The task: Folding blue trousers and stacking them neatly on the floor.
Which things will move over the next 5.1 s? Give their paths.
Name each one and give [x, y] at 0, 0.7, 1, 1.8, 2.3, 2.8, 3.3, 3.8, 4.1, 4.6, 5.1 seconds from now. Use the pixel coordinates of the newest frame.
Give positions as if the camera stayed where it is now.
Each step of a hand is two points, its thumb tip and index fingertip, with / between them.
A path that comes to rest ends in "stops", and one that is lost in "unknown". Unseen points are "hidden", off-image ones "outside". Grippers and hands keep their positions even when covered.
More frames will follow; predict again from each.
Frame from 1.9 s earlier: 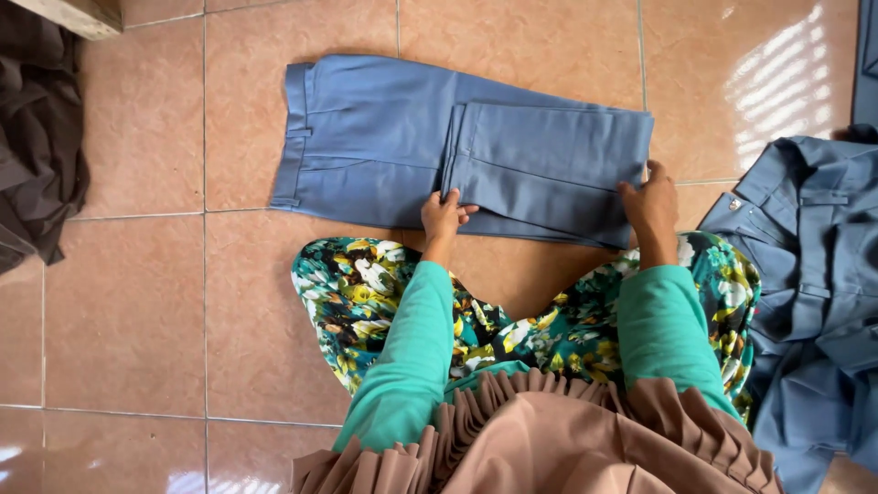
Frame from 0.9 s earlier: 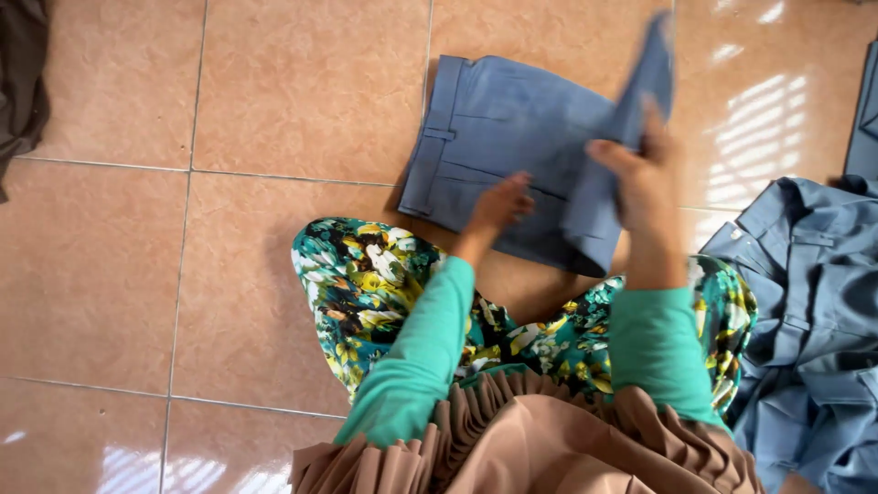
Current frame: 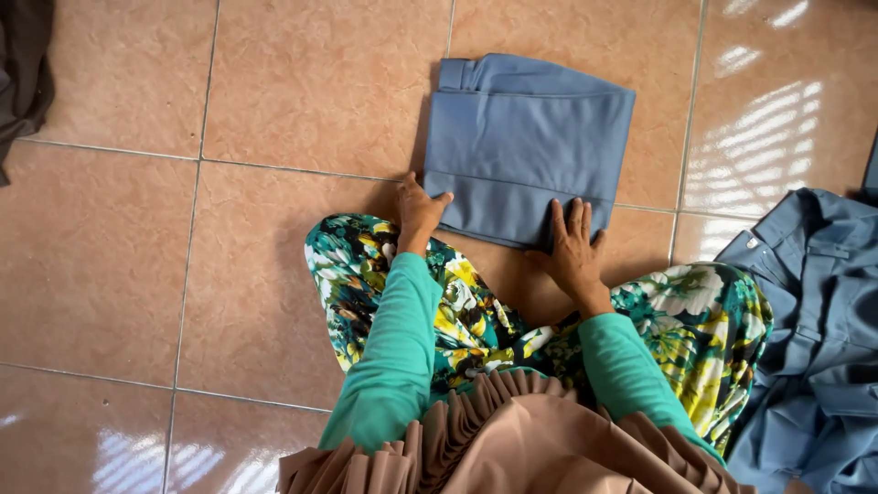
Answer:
blue trousers: [527, 151] [453, 163] [481, 142] [493, 170] [345, 164] [246, 227] [241, 231] [227, 236] stops
left hand: [450, 194]/[411, 173] [432, 195]/[426, 184] [561, 163]/[556, 131] [485, 213]/[466, 203] [264, 196]/[252, 186] [253, 315]/[230, 328] [250, 300]/[206, 303] [290, 201]/[247, 193] [324, 173]/[285, 161] [373, 161]/[338, 143] [491, 162]/[464, 134]
right hand: [530, 259]/[556, 202] [520, 262]/[509, 215] [525, 237]/[522, 219] [577, 191]/[573, 199] [434, 95]/[443, 71] [306, 174]/[328, 143] [313, 174]/[314, 139] [305, 197]/[298, 156] [346, 183]/[346, 137] [401, 174]/[409, 132] [510, 183]/[526, 143]

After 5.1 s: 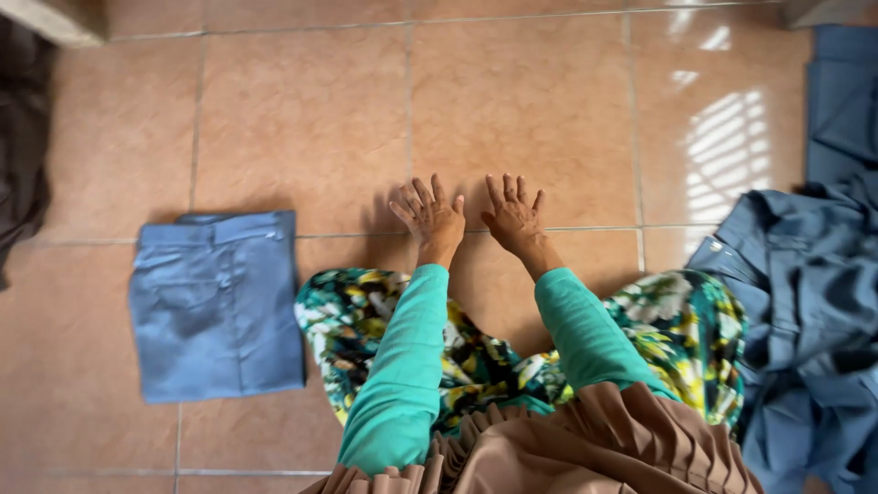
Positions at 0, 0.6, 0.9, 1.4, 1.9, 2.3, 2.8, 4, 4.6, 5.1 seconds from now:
blue trousers: hidden outside outside outside [852, 378] [875, 373] [851, 339] [832, 336] [759, 250] [662, 209]
left hand: [460, 200]/[432, 177] [715, 261]/[707, 226] [808, 345]/[803, 322] [809, 279]/[764, 250] [619, 202]/[619, 192] [692, 212]/[688, 189] [723, 209]/[703, 194] [633, 239]/[672, 219] [592, 114]/[610, 108] [470, 124]/[483, 113]
right hand: [482, 216]/[490, 178] [729, 263]/[761, 242] outside [765, 283]/[778, 269] [761, 268]/[783, 242] [734, 277]/[736, 248] outside [641, 256]/[670, 233] [692, 268]/[704, 269] [627, 258]/[638, 248]

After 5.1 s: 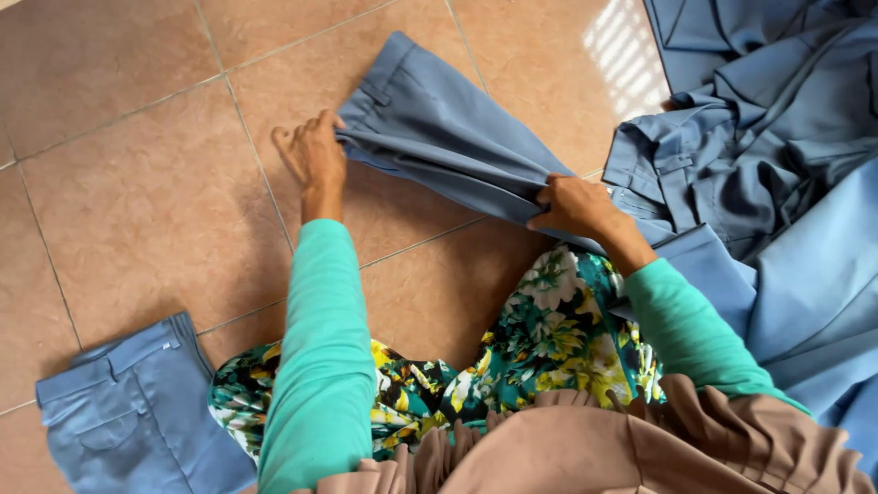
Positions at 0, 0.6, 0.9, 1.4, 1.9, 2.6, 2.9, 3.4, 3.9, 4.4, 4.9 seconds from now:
blue trousers: [528, 178] [402, 194] [378, 198] [388, 201] [310, 217] [292, 213] [228, 200] [287, 206] [297, 210] [319, 211] [302, 214]
left hand: [332, 143]/[337, 129] [186, 256]/[193, 250] [340, 264]/[331, 276] [371, 233]/[397, 240] [200, 274]/[225, 291] [241, 232]/[279, 232] [105, 210]/[170, 190] [238, 275]/[257, 286] [300, 276]/[298, 285] [348, 243]/[357, 254] [342, 153]/[341, 141]
right hand: [530, 227]/[540, 211] [402, 199]/[412, 204] [399, 216]/[407, 218] [434, 254]/[439, 256] [440, 256]/[445, 260] [483, 243]/[478, 240] [500, 139]/[477, 107] [529, 209]/[511, 205] [510, 197]/[527, 162] [539, 189]/[548, 164] [522, 196]/[523, 177]

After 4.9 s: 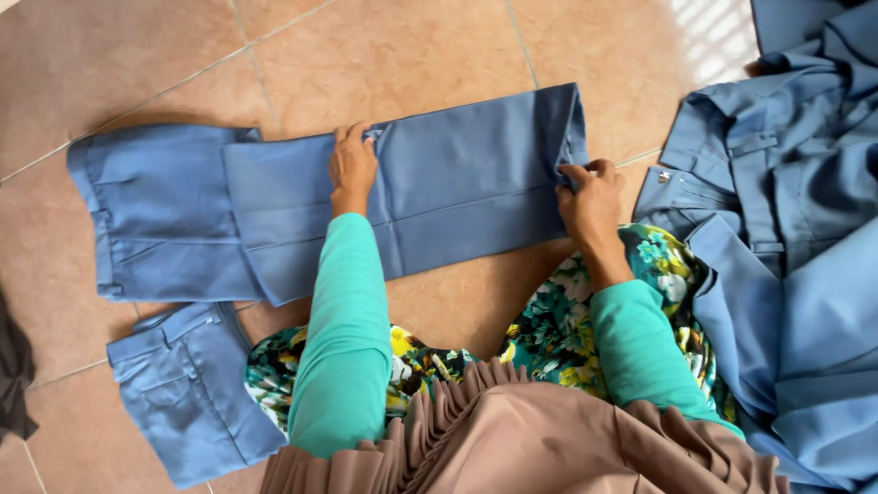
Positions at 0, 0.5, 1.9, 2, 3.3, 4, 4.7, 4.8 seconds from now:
blue trousers: [329, 209] [353, 209] [358, 203] [372, 204] [390, 186] [384, 190] [404, 218] [423, 233]
left hand: [369, 141]/[369, 128] [362, 143]/[349, 143] [397, 219]/[384, 201] [415, 215]/[404, 197] [385, 225]/[371, 214] [378, 246]/[372, 232] [419, 281]/[412, 247] [444, 297]/[445, 255]
right hand: [561, 189]/[563, 168] [559, 175]/[566, 174] [571, 172]/[574, 155] [614, 167]/[609, 160] [514, 188]/[514, 165] [557, 187]/[579, 159] [553, 228]/[556, 211] [568, 242]/[569, 223]

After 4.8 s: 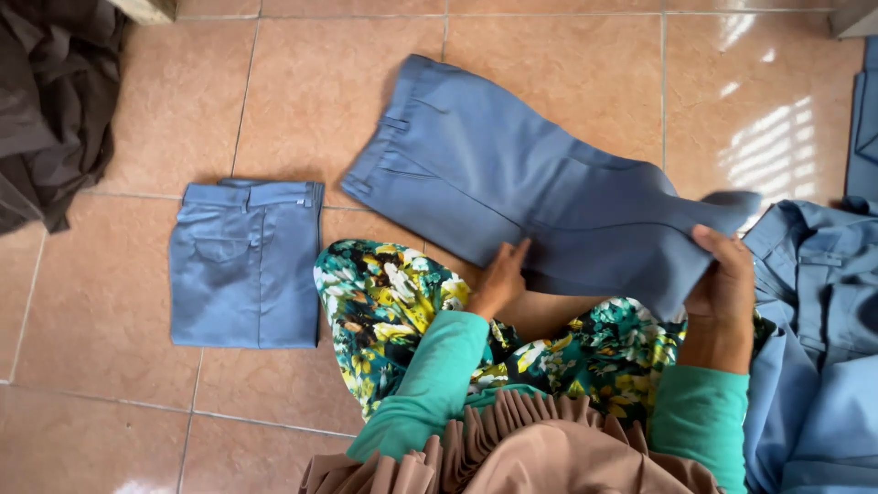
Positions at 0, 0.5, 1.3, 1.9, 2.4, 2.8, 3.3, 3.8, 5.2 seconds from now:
blue trousers: [542, 199] [487, 191] [555, 190] [551, 193] [538, 202] [463, 210] [510, 181] [524, 179] [524, 193]
left hand: [511, 273]/[527, 239] [547, 278]/[530, 279] [474, 218]/[458, 207] [470, 227]/[439, 213] [473, 233]/[472, 233] [449, 219]/[426, 204] [561, 252]/[553, 278] [476, 213]/[458, 205] [414, 227]/[412, 228]
right hand: [697, 228]/[700, 217] [478, 171]/[478, 160] [588, 260]/[564, 219] [580, 258]/[569, 213] [533, 299]/[564, 237] [518, 292]/[517, 253] [554, 257]/[557, 247] [567, 256]/[572, 237] [569, 312]/[579, 309]

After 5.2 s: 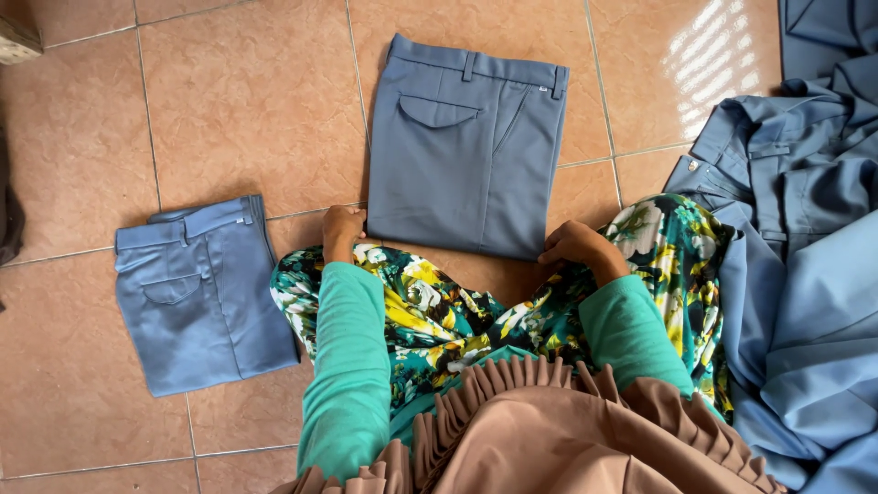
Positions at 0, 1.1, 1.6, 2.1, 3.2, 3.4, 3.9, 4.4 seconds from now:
blue trousers: [466, 151] [471, 152] [470, 151] [445, 183] [203, 293] [207, 291] [198, 289] [185, 297]
left hand: [365, 214]/[364, 214] [476, 241]/[479, 256] [494, 220]/[475, 229] [446, 235]/[439, 232] [264, 356]/[251, 361] [268, 354]/[252, 362] [236, 332]/[194, 338] [253, 237]/[214, 235]
right hand: [537, 262]/[546, 256] [548, 175]/[551, 180] [542, 177]/[562, 174] [542, 147]/[547, 144] [253, 223]/[264, 195] [254, 225]/[270, 189] [279, 213]/[263, 175] [269, 233]/[245, 199]

